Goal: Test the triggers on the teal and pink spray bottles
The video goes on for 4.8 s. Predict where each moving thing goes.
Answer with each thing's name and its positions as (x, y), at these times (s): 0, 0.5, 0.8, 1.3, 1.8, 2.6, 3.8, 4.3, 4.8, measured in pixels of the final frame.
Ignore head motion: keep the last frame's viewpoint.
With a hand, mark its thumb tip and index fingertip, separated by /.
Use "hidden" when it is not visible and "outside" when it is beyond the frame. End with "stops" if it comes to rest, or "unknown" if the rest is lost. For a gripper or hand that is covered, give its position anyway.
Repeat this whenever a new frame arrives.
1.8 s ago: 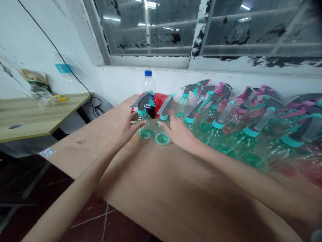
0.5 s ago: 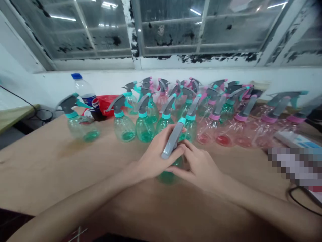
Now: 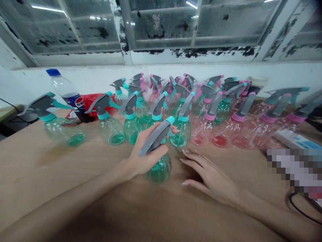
teal spray bottle with grey trigger head: (157, 155) (158, 151) (159, 150) (159, 149) (160, 148) (158, 149) stops
left hand: (166, 147)/(178, 131) (166, 145)/(173, 140) (166, 147)/(175, 138) (166, 147)/(173, 137) (168, 146)/(180, 131) (165, 145)/(171, 141) (165, 140)/(176, 129) (166, 143)/(176, 137) (166, 143)/(175, 137)

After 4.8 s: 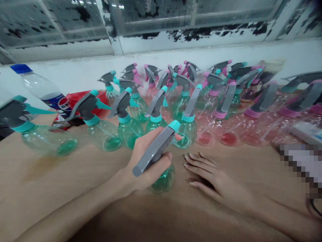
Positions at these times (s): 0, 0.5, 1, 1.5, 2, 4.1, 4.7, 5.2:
teal spray bottle with grey trigger head: (159, 161) (161, 159) (161, 160) (160, 159) (161, 159) hidden (163, 164) (117, 179)
left hand: (169, 154)/(180, 145) (170, 150)/(180, 133) (170, 155)/(182, 135) (167, 156)/(179, 150) (169, 153)/(181, 139) unknown
right hand: (194, 184)/(183, 166) (194, 184)/(183, 167) (194, 184)/(183, 166) (194, 183)/(184, 166) (193, 184)/(184, 167) (193, 184)/(182, 165) (193, 183)/(182, 166) (165, 168)/(163, 160)

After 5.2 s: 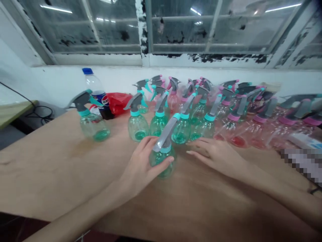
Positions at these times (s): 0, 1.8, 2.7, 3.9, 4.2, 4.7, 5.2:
teal spray bottle with grey trigger head: (163, 151) (114, 117) stops
teal spray bottle with grey trigger head: (137, 121) (133, 138) (198, 154) (197, 145) stops
left hand: (171, 156)/(166, 143) (110, 139)/(107, 131) (211, 143)/(213, 133) unknown
right hand: (192, 152)/(188, 148) (126, 144)/(140, 130) (204, 180)/(198, 154) (218, 168)/(209, 155) stops

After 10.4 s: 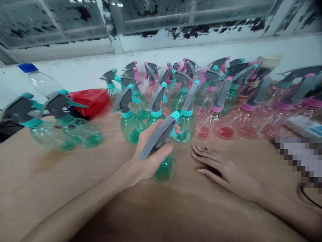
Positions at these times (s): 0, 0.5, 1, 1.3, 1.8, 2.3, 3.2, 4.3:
teal spray bottle with grey trigger head: (162, 151) (162, 150) (161, 151) (160, 152) (121, 153) (103, 134) (101, 129) (103, 123)
teal spray bottle with grey trigger head: (130, 120) (130, 120) (130, 120) (130, 120) (130, 120) (127, 127) (127, 138) (162, 165)
left hand: (170, 144)/(177, 136) (171, 141)/(180, 130) unknown
right hand: (202, 171)/(192, 156) (202, 171)/(191, 156) (201, 171)/(191, 156) (200, 170)/(190, 157) (164, 148)/(162, 141) (127, 135)/(138, 115) (122, 152)/(133, 129) (194, 184)/(188, 158)

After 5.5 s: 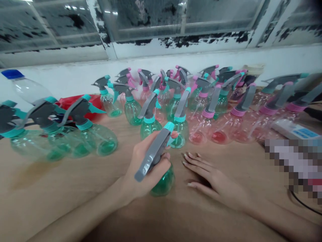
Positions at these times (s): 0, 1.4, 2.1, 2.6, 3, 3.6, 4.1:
teal spray bottle with grey trigger head: (159, 164) (153, 168) stops
left hand: (169, 156)/(178, 138) (166, 156)/(175, 146) (167, 156)/(175, 144) (170, 153)/(171, 150) (169, 154)/(174, 143) (168, 154)/(173, 140) (166, 157)/(175, 143)

